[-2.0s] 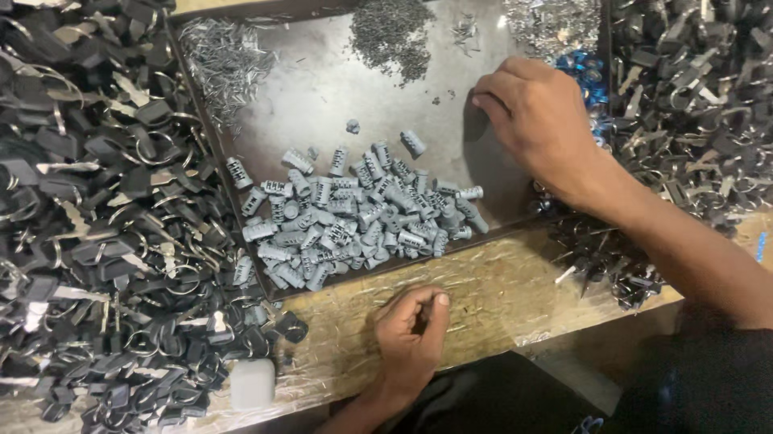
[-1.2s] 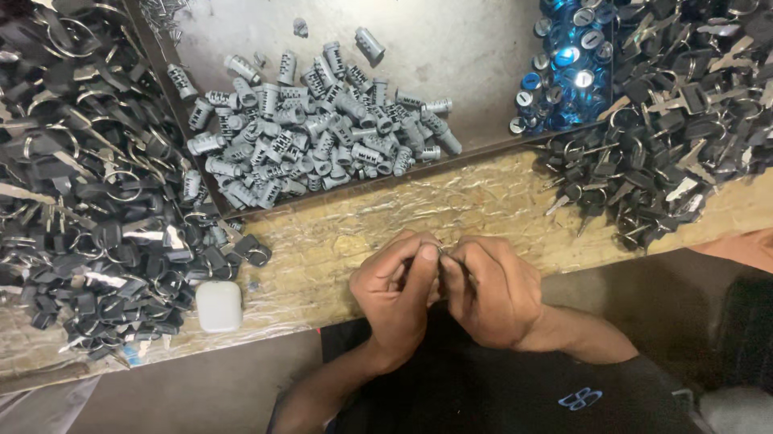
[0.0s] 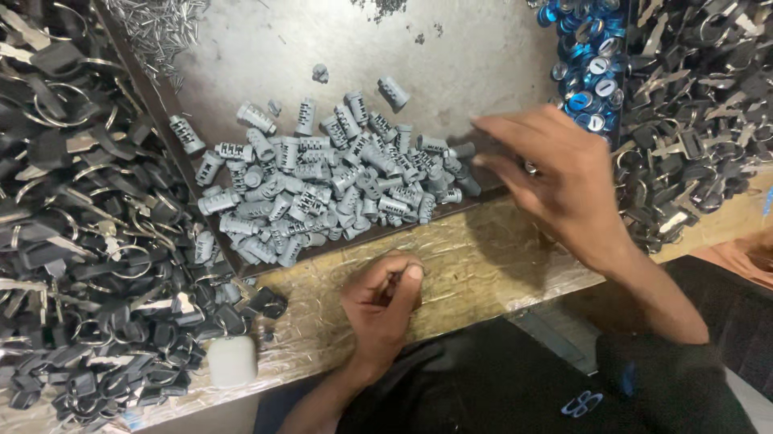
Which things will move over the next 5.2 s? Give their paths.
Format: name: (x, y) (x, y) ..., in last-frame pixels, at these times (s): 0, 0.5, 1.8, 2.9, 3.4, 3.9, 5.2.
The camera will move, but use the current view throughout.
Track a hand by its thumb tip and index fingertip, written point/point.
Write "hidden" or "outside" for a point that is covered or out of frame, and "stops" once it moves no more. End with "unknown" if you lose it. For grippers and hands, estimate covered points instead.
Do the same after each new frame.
grey lock cylinder: (461, 149) (486, 272) (471, 294) (422, 266) (415, 264) (437, 333) (436, 298)
blue lock cap: hidden hidden hidden hidden (490, 116) (449, 324) (441, 296)
left hand: (415, 271)/(420, 275) (453, 270)/(466, 288) (449, 288)/(438, 295) (416, 268)/(418, 264) (406, 259)/(406, 257) (414, 316)/(409, 297) (435, 294)/(436, 278)
right hand: (480, 170)/(469, 137) (486, 268)/(488, 242) (480, 287)/(464, 273) (534, 111)/(520, 81) (504, 155)/(492, 113) (453, 349)/(456, 320) (479, 277)/(494, 262)

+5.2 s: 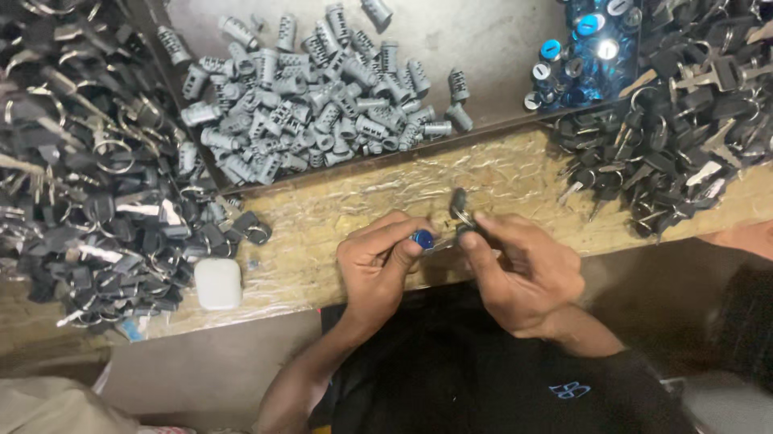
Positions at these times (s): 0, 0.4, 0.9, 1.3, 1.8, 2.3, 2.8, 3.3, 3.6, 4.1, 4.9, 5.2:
grey lock cylinder: (418, 242) (405, 251) (433, 218) (431, 202) (427, 197) (424, 196) (430, 202) (423, 199) stops
blue lock cap: (423, 239) (410, 247) (439, 217) (439, 204) stops
pair of black-headed keys on a ring: (461, 217) (436, 245) (454, 208) (461, 202) (458, 198) (458, 196) (460, 202) (455, 196) stops
left hand: (422, 244)/(429, 232) (413, 247)/(418, 240) (437, 225)/(443, 208) (436, 230)/(431, 206) (425, 219)/(421, 211) (415, 212)/(410, 201) (419, 204)/(423, 198) (443, 246)/(450, 242) (401, 225)/(398, 216) (425, 234)/(422, 233) (426, 229)/(430, 229) (426, 216)/(427, 219)
right hand: (473, 231)/(488, 214) (440, 248)/(457, 247) (465, 222)/(475, 219) unknown

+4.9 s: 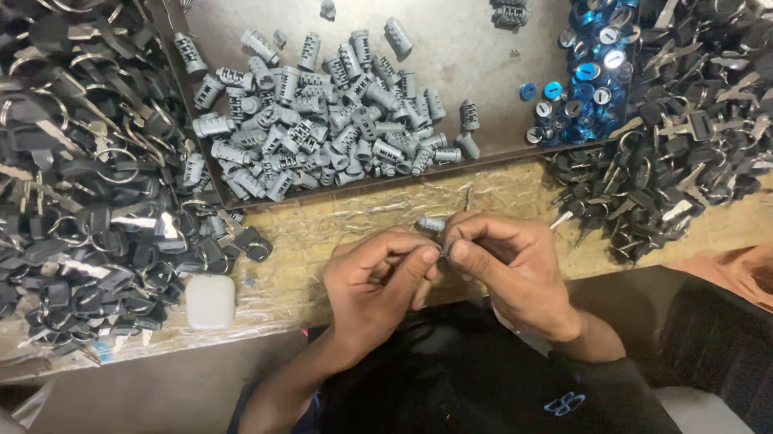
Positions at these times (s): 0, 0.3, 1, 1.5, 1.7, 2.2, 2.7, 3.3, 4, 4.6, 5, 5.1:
grey lock cylinder: outside outside outside outside outside outside outside (471, 147) (461, 267) (455, 272) (424, 262) (413, 253)
left hand: (430, 253)/(435, 253) (431, 239)/(432, 242) (421, 240)/(418, 239) (404, 234)/(409, 236) (408, 243)/(416, 238) (411, 254)/(423, 249) (418, 244)/(422, 243) (409, 241)/(416, 250) (449, 263)/(455, 265) (446, 269)/(435, 273) (428, 262)/(424, 252) (409, 246)/(410, 238)
right hand: (457, 250)/(450, 252) (451, 238)/(444, 235) outside (372, 143)/(377, 123) (417, 258)/(429, 243) (430, 256)/(442, 246) (485, 226)/(459, 215) (479, 149)/(469, 120) (493, 276)/(462, 246) (479, 273)/(464, 252) (435, 284)/(438, 254) (470, 243)/(481, 200)

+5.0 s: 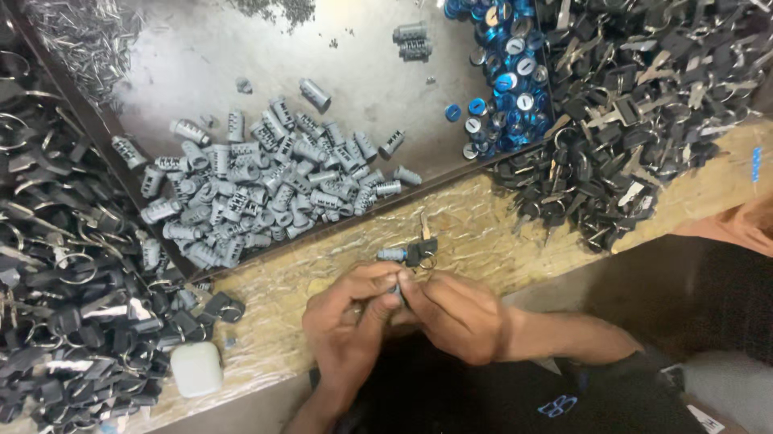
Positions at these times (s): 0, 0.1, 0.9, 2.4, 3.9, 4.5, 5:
grey lock cylinder: (390, 254) (390, 254) (390, 254) (403, 312) hidden hidden hidden
blue lock cap: (402, 254) (402, 254) (402, 254) (412, 308) hidden hidden hidden
pair of black-headed keys on a ring: (422, 248) (422, 248) (422, 248) (419, 288) hidden hidden hidden
grey lock cylinder: (395, 289) (387, 281) (384, 278) (372, 284) hidden hidden hidden
blue lock cap: (453, 112) (453, 112) (430, 199) (375, 280) hidden hidden hidden
left hand: (399, 289)/(392, 280) (382, 275)/(381, 267) (380, 281)/(382, 276) (376, 281)/(380, 269) (380, 257)/(386, 261) (372, 267)/(378, 259) (387, 269)/(384, 271)
right hand: (411, 309)/(403, 281) (435, 262)/(432, 221) (460, 212)/(438, 184) (431, 269)/(427, 268) (451, 3)/outside (399, 225)/(383, 219) (361, 41)/(355, 31)

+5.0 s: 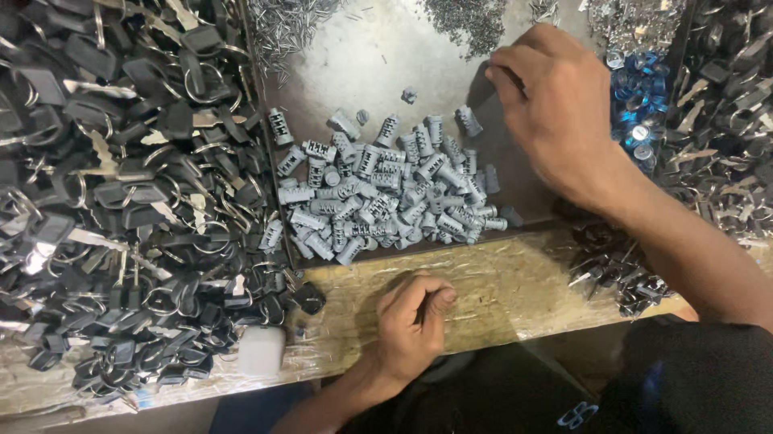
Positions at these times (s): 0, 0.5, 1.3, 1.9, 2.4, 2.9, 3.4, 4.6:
grey lock cylinder: (564, 39) (564, 39) (564, 39) (564, 39) (564, 39) hidden hidden (601, 49)
left hand: (451, 291)/(446, 291) (444, 294)/(449, 299) (468, 303)/(461, 302) (456, 298)/(452, 299) (458, 295)/(454, 294) (439, 281)/(445, 282) (456, 300)/(464, 300) (443, 290)/(445, 294)
right hand: (499, 76)/(497, 66) (502, 284)/(497, 283) (494, 286)/(488, 274) (564, 85)/(545, 46) (566, 61)/(554, 47) (513, 277)/(519, 271) (476, 313)/(490, 312) (593, 37)/(603, 19)

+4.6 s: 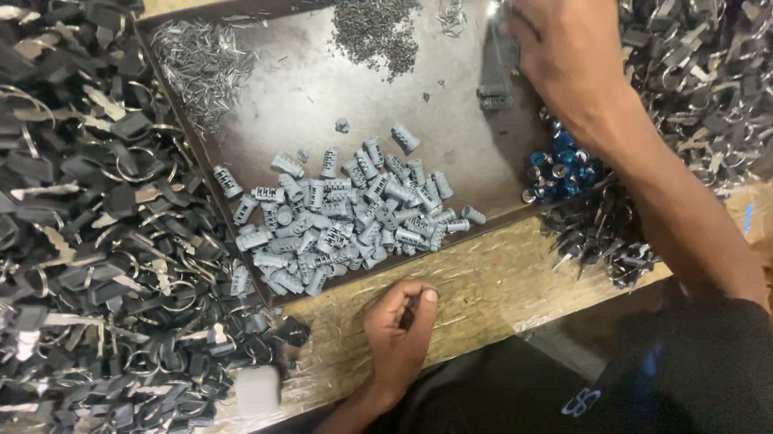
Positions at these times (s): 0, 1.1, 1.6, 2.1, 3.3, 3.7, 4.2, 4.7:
grey lock cylinder: (507, 42) (469, 305) (467, 313) (462, 309) (432, 292) (443, 313) (474, 323) (506, 360)
blue lock cap: hidden hidden hidden hidden (488, 155) (450, 306) (470, 318) (503, 357)
left hand: (432, 294)/(435, 298) (455, 310)/(463, 314) (456, 316)/(456, 318) (457, 309)/(453, 300) (429, 288)/(427, 280) (439, 304)/(430, 298) (464, 313)/(473, 305) (500, 361)/(503, 351)
right hand: (510, 28)/(513, 10) (481, 299)/(467, 292) (484, 304)/(466, 295) (472, 300)/(458, 286) (503, 170)/(499, 154) (467, 321)/(477, 306) (479, 343)/(479, 317) (733, 175)/(752, 156)

